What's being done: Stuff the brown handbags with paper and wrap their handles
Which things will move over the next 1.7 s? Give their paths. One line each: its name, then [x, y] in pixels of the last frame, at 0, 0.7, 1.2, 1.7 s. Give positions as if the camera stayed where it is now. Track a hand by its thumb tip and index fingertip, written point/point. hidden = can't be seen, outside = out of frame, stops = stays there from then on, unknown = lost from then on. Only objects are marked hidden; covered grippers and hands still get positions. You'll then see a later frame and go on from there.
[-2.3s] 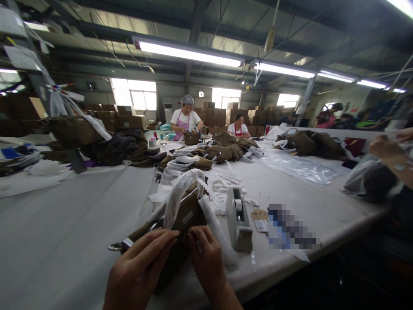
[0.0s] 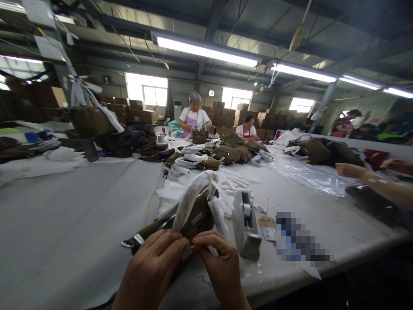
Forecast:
brown handbag with white-wrapped handles: [184, 224] [181, 224] [170, 233] [174, 251]
cardboard hang tag: [188, 252] [187, 251] [184, 244] hidden
left hand: [184, 248]/[189, 244] [185, 243]/[188, 243] [78, 243]/[82, 213] [146, 245]/[169, 218]
right hand: [191, 245]/[192, 246] [190, 242]/[187, 244] [202, 247]/[202, 228] [192, 226]/[194, 206]

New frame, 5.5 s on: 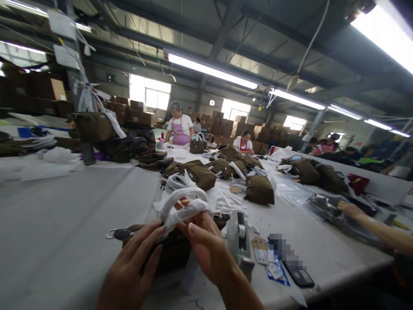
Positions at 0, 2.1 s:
brown handbag with white-wrapped handles: [172, 247] [173, 263]
left hand: [156, 254]/[159, 232] [195, 264]/[200, 263]
right hand: [189, 226]/[187, 204] [202, 213]/[205, 220]

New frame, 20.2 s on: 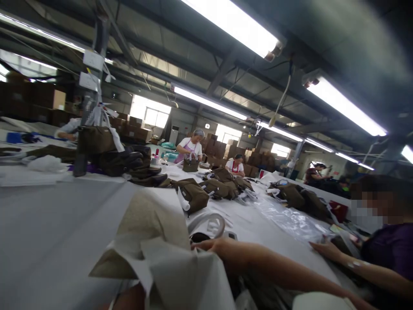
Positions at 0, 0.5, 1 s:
sheet of stuffing paper: hidden [177, 269] [186, 254]

